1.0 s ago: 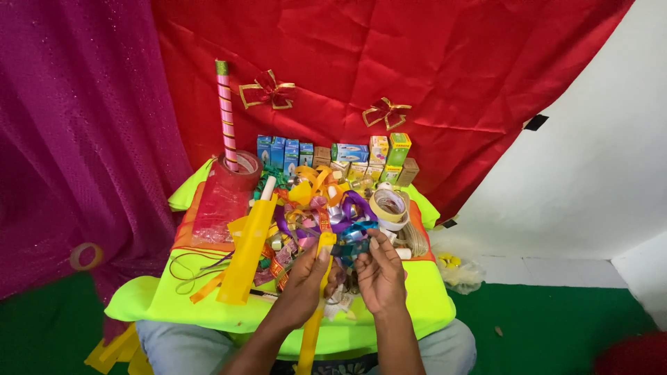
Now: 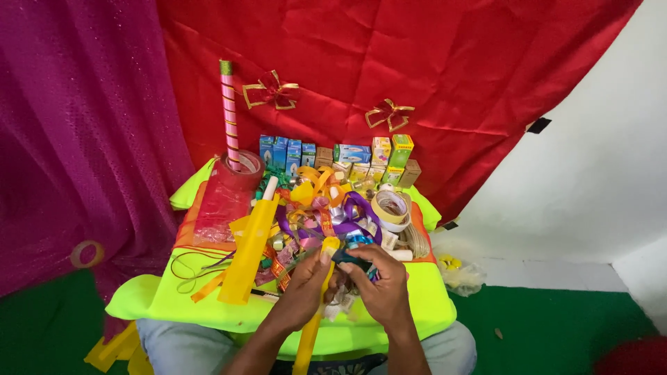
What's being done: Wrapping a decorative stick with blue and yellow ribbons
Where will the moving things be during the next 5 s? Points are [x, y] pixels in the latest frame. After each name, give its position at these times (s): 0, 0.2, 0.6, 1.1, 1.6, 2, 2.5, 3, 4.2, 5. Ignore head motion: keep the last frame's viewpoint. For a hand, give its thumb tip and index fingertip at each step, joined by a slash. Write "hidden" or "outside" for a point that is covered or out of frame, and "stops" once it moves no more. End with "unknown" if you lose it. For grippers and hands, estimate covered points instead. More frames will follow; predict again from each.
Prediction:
shiny blue ribbon: [354, 248] [358, 248] [363, 253] [364, 288] stops
left hand: [331, 252]/[335, 278] [323, 253]/[338, 242] [335, 258]/[337, 279] [334, 255]/[346, 266] [331, 246]/[340, 254] [337, 251]/[344, 251] [339, 256]/[346, 249] [341, 259]/[350, 252] [329, 257]/[344, 266] [327, 263]/[329, 269]
right hand: [343, 263]/[346, 254] [350, 265]/[359, 265] [346, 268]/[360, 269] [357, 262]/[356, 250] [356, 233]/[350, 232] [345, 245]/[345, 238] [342, 248]/[345, 244] [340, 249]/[346, 247] [345, 256]/[347, 253] [346, 264]/[346, 265]

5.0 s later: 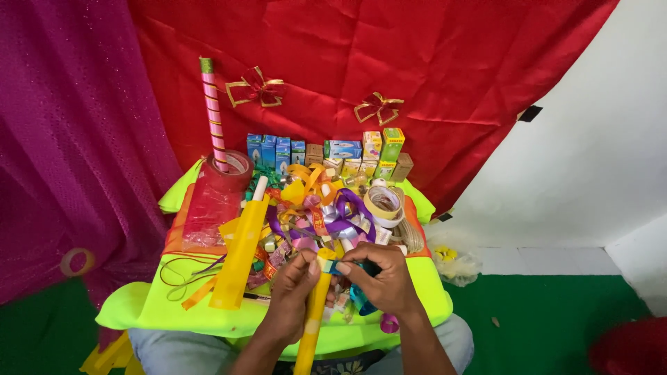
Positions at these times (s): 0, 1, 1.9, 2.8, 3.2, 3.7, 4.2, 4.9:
yellow wrapped stick: [314, 316] [314, 317] [313, 304] [310, 308] [311, 297] [209, 224] [225, 257] [300, 305]
shiny blue ribbon: [360, 292] [363, 287] [363, 278] [370, 294] [377, 277] [327, 152] [374, 101] [289, 205]
left hand: [319, 264]/[321, 270] [329, 283]/[326, 263] [324, 274]/[322, 254] [324, 274]/[319, 246] [312, 239]/[317, 221] [151, 162]/[171, 151] [175, 211]/[182, 188] [312, 263]/[315, 242]
right hand: [338, 265]/[338, 266] [342, 265]/[344, 262] [340, 258]/[343, 257] [348, 256]/[348, 255] [344, 232]/[348, 224] [362, 162]/[369, 157] [403, 85]/[396, 72] [332, 255]/[329, 230]

